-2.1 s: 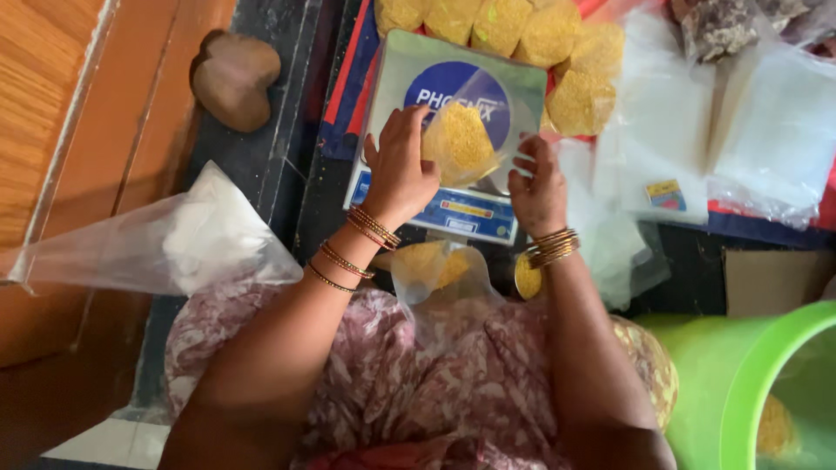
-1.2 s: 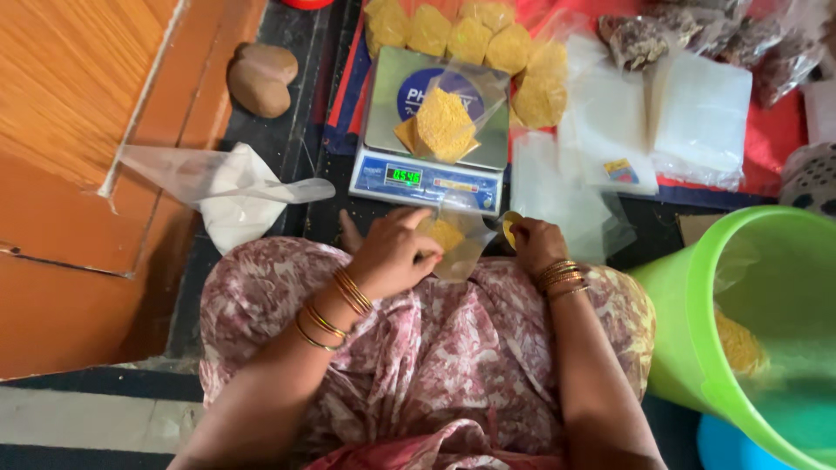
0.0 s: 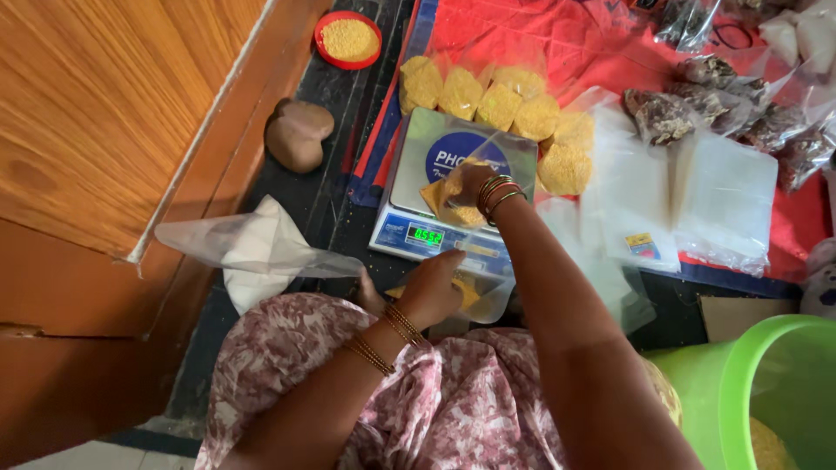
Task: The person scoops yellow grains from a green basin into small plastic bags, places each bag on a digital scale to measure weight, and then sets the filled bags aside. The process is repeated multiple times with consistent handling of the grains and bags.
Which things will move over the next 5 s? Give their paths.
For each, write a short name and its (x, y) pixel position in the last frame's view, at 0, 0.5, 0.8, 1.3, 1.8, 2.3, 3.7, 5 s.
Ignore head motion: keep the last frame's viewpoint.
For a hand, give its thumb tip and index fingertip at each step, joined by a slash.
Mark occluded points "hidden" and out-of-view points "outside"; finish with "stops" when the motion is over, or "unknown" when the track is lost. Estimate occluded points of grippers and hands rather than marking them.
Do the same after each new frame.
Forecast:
partly filled clear bag of grains: (470, 291) (472, 294) (470, 290) (475, 297) (479, 294) (475, 297) (484, 312) (435, 286)
left hand: (455, 284)/(462, 252) (455, 278)/(463, 245) (452, 276)/(455, 241) (454, 290)/(463, 260) (462, 300)/(476, 266) (457, 291)/(458, 254) (464, 304)/(466, 278) (503, 293)/(492, 285)
right hand: (451, 206)/(463, 183) (491, 153)/(487, 163) (499, 174)/(497, 187) (489, 239)/(481, 233) (461, 203)/(459, 174) (491, 187)/(492, 182) (536, 210)/(527, 205) (390, 309)/(389, 305)

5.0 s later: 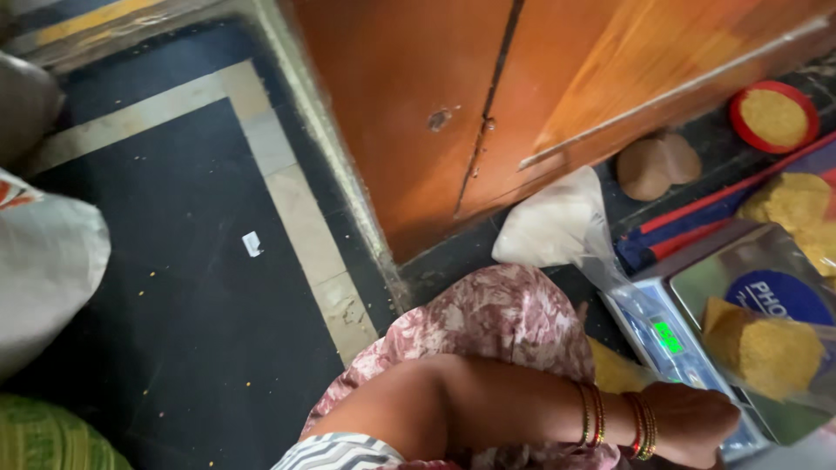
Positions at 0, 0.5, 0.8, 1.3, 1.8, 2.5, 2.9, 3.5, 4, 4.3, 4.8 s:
clear bag of yellow grains: (771, 355) (771, 355) (771, 355) (771, 355) (750, 352) (688, 346) (763, 193) (731, 199) stops
partly filled clear bag of grains: (617, 372) (617, 369) (593, 344) (600, 369) (614, 394) stops
left hand: (704, 457)/(694, 437) (688, 441)/(698, 428) (663, 398)/(677, 382) (655, 410)/(671, 408) (714, 346)/(775, 323) (746, 253)/(757, 244) (776, 214)/(796, 181) (739, 265)/(762, 251) (656, 277)/(672, 272) (624, 265)/(635, 263) (627, 280)/(639, 278)
right hand: (549, 345)/(551, 340) (605, 399)/(608, 396) (630, 411)/(631, 405) outside (818, 433)/(816, 402) (777, 345)/(755, 352) (789, 201)/(771, 202) outside outside outside outside

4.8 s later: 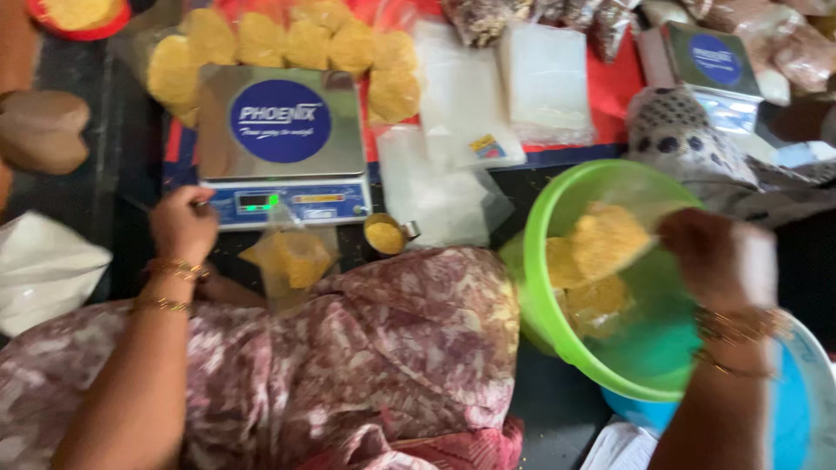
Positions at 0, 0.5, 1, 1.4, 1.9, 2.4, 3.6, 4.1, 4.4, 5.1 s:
clear bag of yellow grains: (607, 240) (492, 260) (278, 128) (280, 135) (313, 146) (305, 143) (298, 147) stops
partly filled clear bag of grains: (293, 260) (293, 260) (293, 260) (293, 260) (293, 260) (293, 260) (301, 276) (295, 270) stops
left hand: (205, 203)/(208, 193) (218, 184)/(221, 173) (234, 174)/(210, 139) (290, 177)/(268, 126) (291, 181)/(273, 143) (275, 175)/(250, 135) (277, 278)/(280, 269) (258, 211)/(261, 212) (247, 194)/(253, 190) (260, 189)/(262, 182)
right hand: (674, 224)/(669, 230) (625, 173)/(599, 189) (304, 125)/(302, 130) (302, 148)/(293, 127) (353, 169)/(350, 149) (345, 171)/(339, 153) (398, 244)/(409, 244) (375, 176)/(375, 176) (310, 78)/(307, 68) (341, 137)/(319, 101)

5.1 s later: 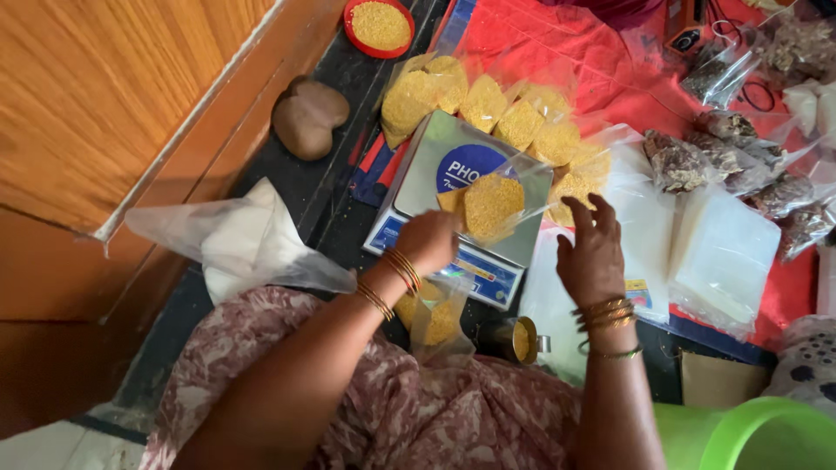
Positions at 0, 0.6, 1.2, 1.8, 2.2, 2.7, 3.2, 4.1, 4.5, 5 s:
clear bag of yellow grains: (490, 205) (513, 200) (572, 128) (587, 136) stops
green plastic bucket: (751, 440) (751, 440) (751, 440) (751, 440) outside outside outside outside stops
left hand: (453, 238)/(456, 232) (462, 240)/(458, 241) (465, 239)/(462, 240) (460, 248)/(465, 243) (469, 295)/(493, 279) (458, 407)/(471, 370) (462, 406)/(466, 372) (457, 410)/(465, 398) (440, 399)/(443, 373) (502, 400)/(498, 390)
right hand: (564, 240)/(565, 202) (578, 166)/(575, 171) (573, 163)/(579, 135) (789, 381)/(795, 379) outside outside outside outside outside outside

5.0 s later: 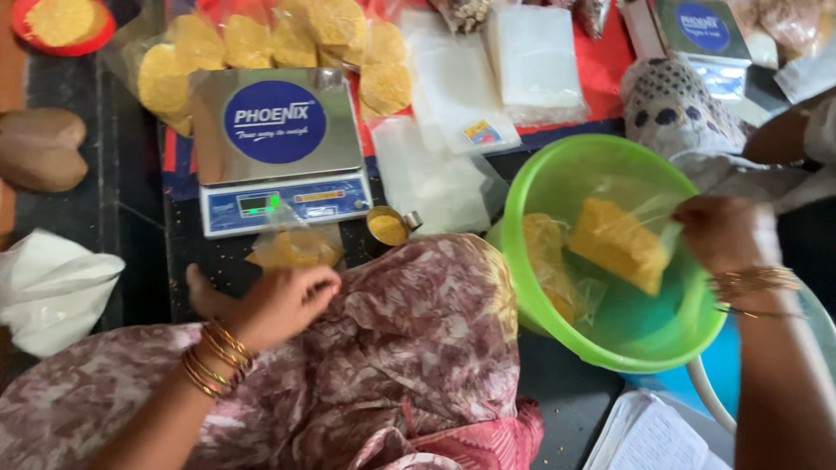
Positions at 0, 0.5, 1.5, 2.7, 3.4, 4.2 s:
clear bag of yellow grains: (618, 244) (562, 138) (280, 142) (276, 149) (250, 153) (250, 153)
left hand: (334, 291)/(333, 286) (225, 180)/(216, 165) (277, 184)/(232, 133) (247, 146)/(245, 123) (179, 189)/(180, 178) (268, 247)/(273, 218)
right hand: (691, 218)/(681, 219) (579, 62)/(577, 63) (328, 149)/(318, 117) (300, 111)/(265, 70) (285, 103)/(261, 86) (262, 157)/(276, 128)

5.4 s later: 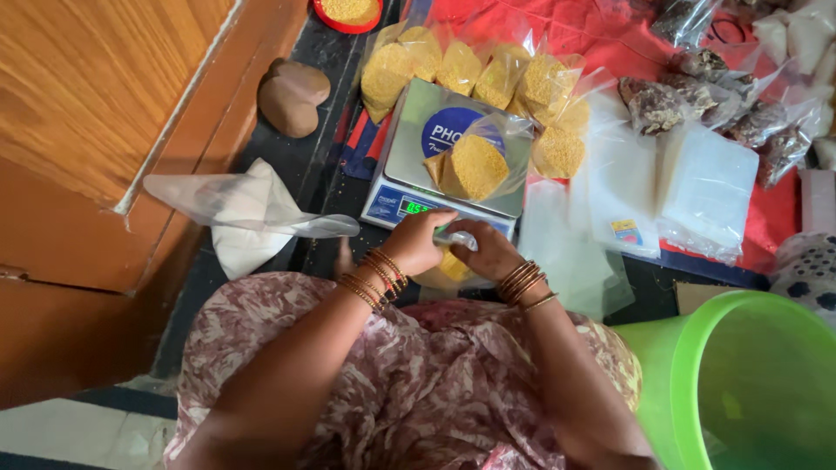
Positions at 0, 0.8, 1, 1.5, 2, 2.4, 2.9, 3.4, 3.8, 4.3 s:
left hand: (436, 243)/(455, 211) (444, 243)/(453, 209) (436, 243)/(448, 208) (427, 240)/(440, 207) (430, 239)/(442, 204) (425, 236)/(441, 202) (429, 235)/(441, 202) (425, 237)/(439, 205) (434, 227)/(442, 210) (442, 200)/(451, 186)
right hand: (452, 240)/(447, 228) (458, 177)/(471, 156) (477, 141)/(483, 147) (493, 151)/(492, 164) (486, 163)/(491, 180) (574, 84)/(565, 106) (553, 108)/(554, 134) (479, 211)/(472, 209) (543, 186)/(524, 160) (508, 143)/(508, 152)

